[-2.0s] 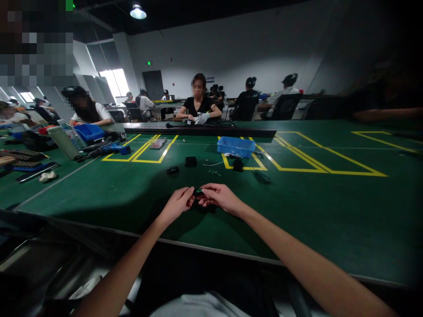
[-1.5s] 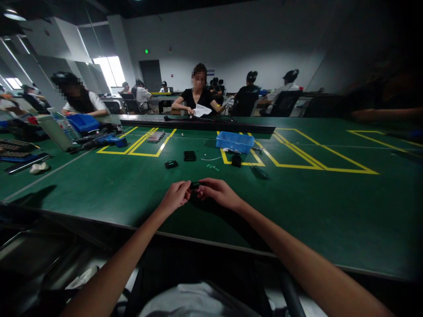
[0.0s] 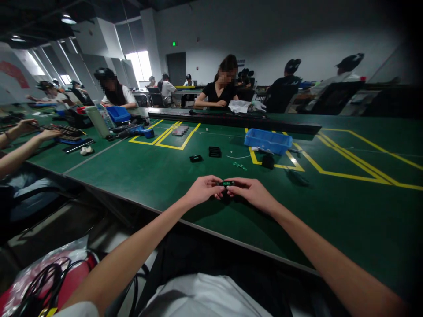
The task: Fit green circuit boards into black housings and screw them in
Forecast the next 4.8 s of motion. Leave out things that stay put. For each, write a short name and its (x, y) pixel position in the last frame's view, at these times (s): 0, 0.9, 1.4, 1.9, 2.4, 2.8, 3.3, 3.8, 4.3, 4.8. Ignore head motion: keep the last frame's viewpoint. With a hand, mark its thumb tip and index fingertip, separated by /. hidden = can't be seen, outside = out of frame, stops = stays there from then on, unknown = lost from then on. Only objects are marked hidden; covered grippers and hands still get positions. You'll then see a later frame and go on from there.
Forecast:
black housing with green circuit boards: (227, 184) (232, 191) (245, 175) (244, 177) (242, 178) (243, 177) (245, 177) (245, 173) (242, 173) (239, 173)
left hand: (226, 188)/(225, 184) (227, 193)/(226, 192) (242, 176)/(242, 175) (241, 178)/(244, 175) (242, 180)/(245, 175) (242, 180)/(242, 177) (243, 180)/(243, 177) (244, 173)/(245, 174) (241, 168)/(242, 170) (238, 168)/(240, 170)
right hand: (228, 188)/(222, 182) (234, 189)/(234, 189) (249, 176)/(246, 173) (245, 177)/(244, 176) (245, 178)/(242, 176) (247, 177)/(244, 175) (248, 176)/(245, 173) (250, 174)/(247, 171) (249, 174)/(246, 171) (243, 177)/(243, 173)

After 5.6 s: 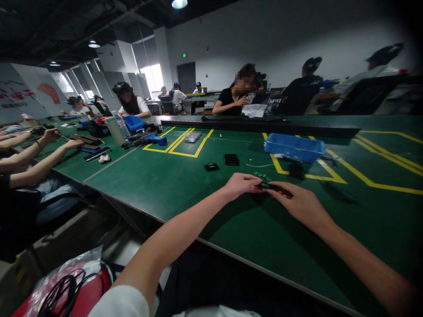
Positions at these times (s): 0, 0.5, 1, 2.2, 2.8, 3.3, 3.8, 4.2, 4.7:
left hand: (263, 179)/(264, 181) (262, 177)/(264, 179) (261, 178)/(264, 179) (257, 188)/(254, 185) (259, 193)/(255, 188) (258, 193)/(254, 188) (253, 182)/(250, 179) (220, 161)/(217, 156) (214, 167)/(211, 163)
right hand: (270, 192)/(268, 185) (270, 190)/(267, 183) (270, 190)/(267, 183) (267, 195)/(263, 190) (271, 195)/(268, 192) (271, 195)/(268, 192) (293, 178)/(293, 176) (298, 178)/(302, 170) (294, 180)/(299, 171)

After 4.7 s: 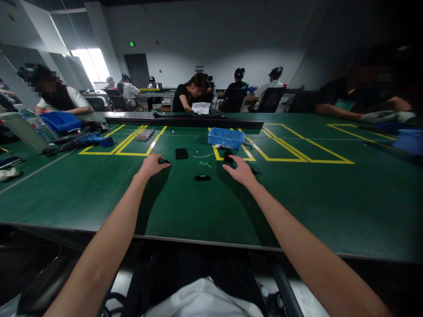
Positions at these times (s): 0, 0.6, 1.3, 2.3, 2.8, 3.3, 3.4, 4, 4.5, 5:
black housing with green circuit boards: (203, 178) (203, 178) (203, 178) (203, 178) (181, 167) (167, 163) (166, 162) stops
left hand: (166, 163)/(163, 160) (166, 163)/(164, 159) (166, 163)/(164, 159) (209, 182)/(210, 177) (185, 169)/(183, 164) (170, 164)/(168, 159) (169, 164)/(166, 158) stops

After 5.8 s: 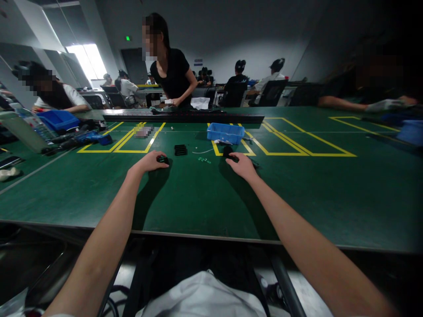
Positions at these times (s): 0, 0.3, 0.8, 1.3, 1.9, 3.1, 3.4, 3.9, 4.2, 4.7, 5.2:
left hand: (166, 162)/(166, 158) (166, 163)/(167, 158) (166, 163)/(166, 158) (166, 163)/(166, 158) (166, 160)/(166, 155) (165, 152)/(163, 147) stops

